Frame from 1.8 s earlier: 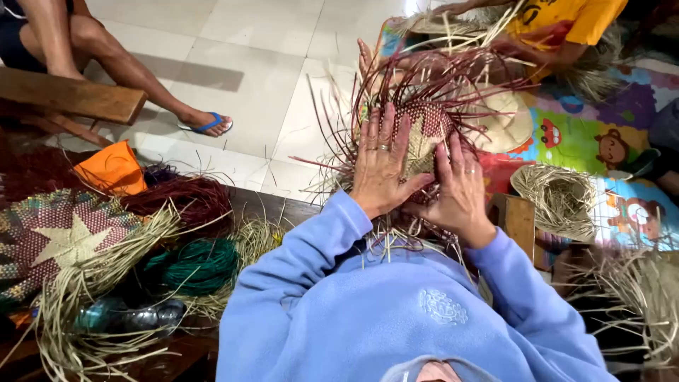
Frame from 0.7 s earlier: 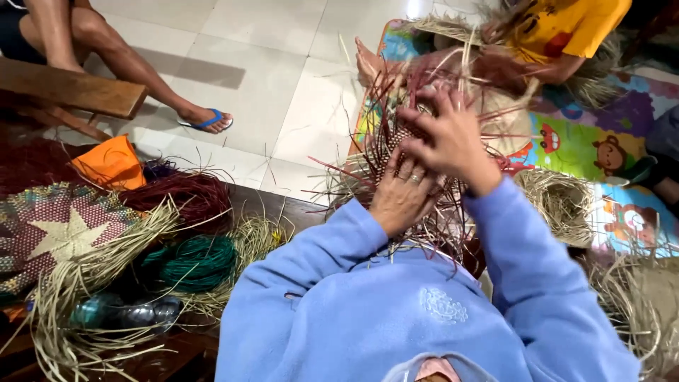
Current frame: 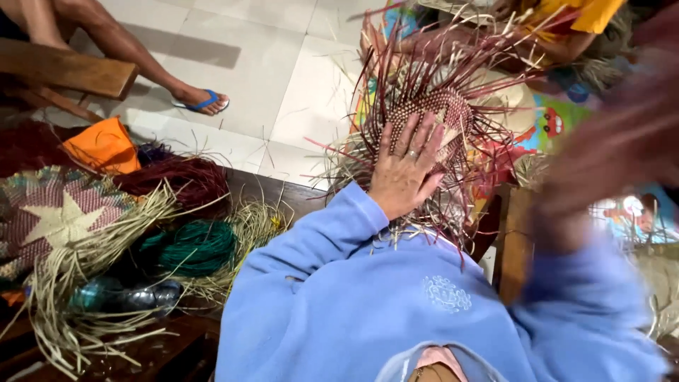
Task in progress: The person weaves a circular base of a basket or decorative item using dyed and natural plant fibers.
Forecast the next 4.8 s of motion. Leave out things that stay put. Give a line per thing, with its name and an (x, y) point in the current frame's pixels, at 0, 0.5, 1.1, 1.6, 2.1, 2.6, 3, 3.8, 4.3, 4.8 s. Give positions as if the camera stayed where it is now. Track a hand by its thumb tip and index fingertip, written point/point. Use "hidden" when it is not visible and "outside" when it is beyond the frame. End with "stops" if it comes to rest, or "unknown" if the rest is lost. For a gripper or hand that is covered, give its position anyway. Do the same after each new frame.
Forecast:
maroon and straw woven base with star pattern and loose strands: (433, 133) (427, 154) (426, 157) (425, 159) (429, 157) (432, 156) stops
left hand: (438, 178)/(438, 127) (313, 121)/(338, 108) (367, 188)/(369, 191) (378, 176)/(376, 170) (379, 180)/(377, 175) (374, 172)/(372, 165) (370, 172)/(369, 160) (378, 179)/(374, 166) (379, 177)/(377, 167) (378, 183)/(379, 173)
right hand: (429, 158)/(467, 100) (382, 192)/(441, 143) (384, 193)/(437, 145) (383, 190)/(435, 146) (385, 188)/(435, 146) (402, 181)/(407, 163) (401, 178)/(402, 166) (399, 182)/(399, 173) (398, 179)/(396, 171) (393, 178)/(395, 167)

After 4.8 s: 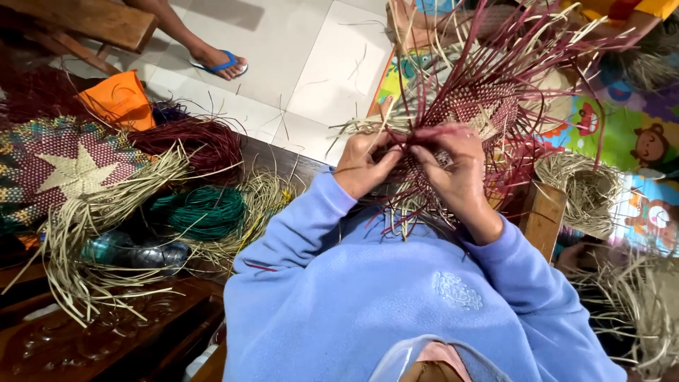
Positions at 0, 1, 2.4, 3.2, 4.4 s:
maroon and straw woven base with star pattern and loose strands: (467, 129) (459, 138) (471, 142) stops
left hand: (399, 152)/(401, 142) (400, 144)/(403, 149) (413, 155)/(412, 129) (419, 161)/(426, 143) (410, 150)/(407, 139)
right hand: (417, 146)/(421, 135) (414, 230)/(415, 217) (423, 159)/(425, 144) (427, 163)/(435, 135) (424, 179)/(415, 166)

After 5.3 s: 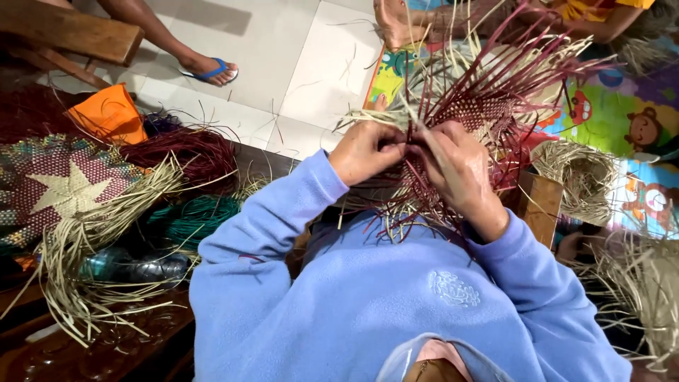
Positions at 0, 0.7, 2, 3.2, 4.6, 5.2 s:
maroon and straw woven base with star pattern and loose strands: (465, 140) (464, 142) (471, 140) (482, 141) (475, 141) (475, 141)
left hand: (400, 152)/(395, 149) (401, 143)/(401, 134) (412, 149)/(412, 136) (419, 160)/(414, 132) (418, 159)/(387, 93) (415, 157)/(413, 122)
right hand: (415, 151)/(418, 137) (425, 141)/(418, 133) (428, 142)/(429, 131) (424, 176)/(434, 168) (432, 162)/(432, 145) (432, 161)/(425, 143)

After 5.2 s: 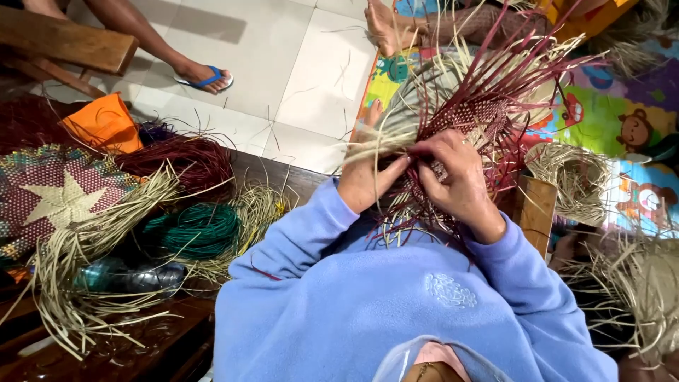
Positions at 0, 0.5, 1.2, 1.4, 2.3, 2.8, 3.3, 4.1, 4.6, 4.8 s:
left hand: (405, 161)/(402, 127) (408, 151)/(402, 134) (387, 152)/(385, 143) (385, 152)/(390, 138) (389, 161)/(389, 149) (391, 154)/(394, 143) (396, 156)/(397, 138) (393, 156)/(392, 149) (395, 151)/(398, 152) (398, 153)/(399, 141)
right hand: (421, 165)/(414, 147) (452, 146)/(450, 141) (405, 189)/(393, 169) (419, 161)/(410, 143) (399, 154)/(395, 142) (404, 179)/(401, 164) (403, 147)/(405, 141) (405, 155)/(400, 145) (408, 173)/(404, 162) (413, 163)/(409, 152)

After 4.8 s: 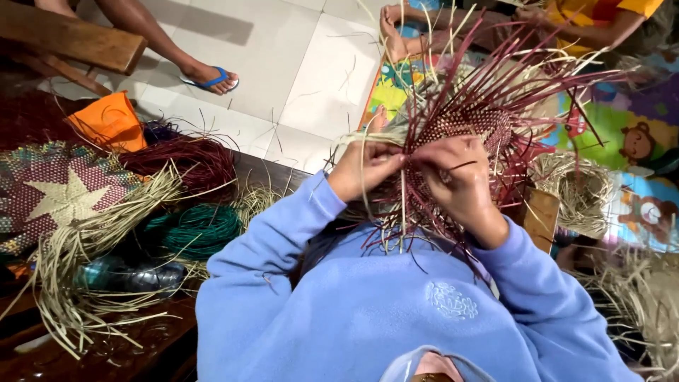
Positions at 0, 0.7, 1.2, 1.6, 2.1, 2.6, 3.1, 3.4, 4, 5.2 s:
left hand: (402, 160)/(404, 148) (399, 159)/(401, 135) (402, 156)/(388, 117) (404, 158)/(391, 116) (403, 154)/(385, 113) (407, 167)/(399, 131) (406, 177)/(407, 162) (403, 165)/(410, 152) (392, 160)/(393, 151) (398, 163)/(394, 126)
right hand: (418, 170)/(414, 160) (414, 164)/(414, 155) (417, 192)/(410, 182) (416, 185)/(415, 174) (413, 185)/(412, 175) (420, 173)/(419, 158) (416, 174)/(413, 155) (432, 169)/(435, 159) (404, 197)/(398, 183) (409, 162)/(409, 149)

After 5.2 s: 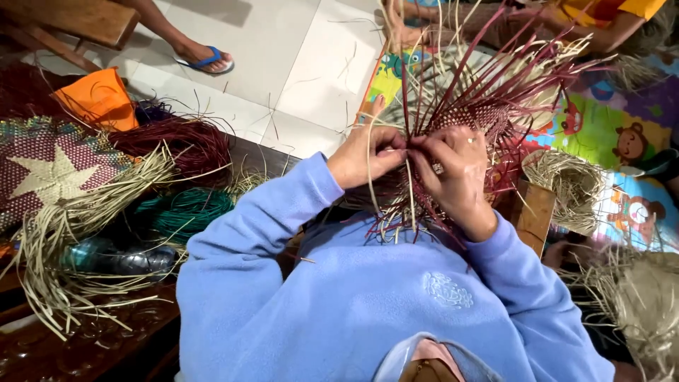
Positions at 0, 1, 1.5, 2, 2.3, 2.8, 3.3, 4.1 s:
left hand: (400, 154)/(398, 116) (405, 152)/(405, 143) (410, 151)/(406, 146) (411, 154)/(412, 144) (411, 147)/(405, 116) (408, 156)/(409, 137) (410, 144)/(414, 136) (405, 148)/(394, 116)
right hand: (413, 154)/(414, 140) (418, 152)/(418, 138) (423, 157)/(420, 147) (424, 154)/(424, 138) (422, 182)/(417, 167) (421, 158)/(417, 135) (441, 160)/(436, 153) (380, 189)/(374, 176)

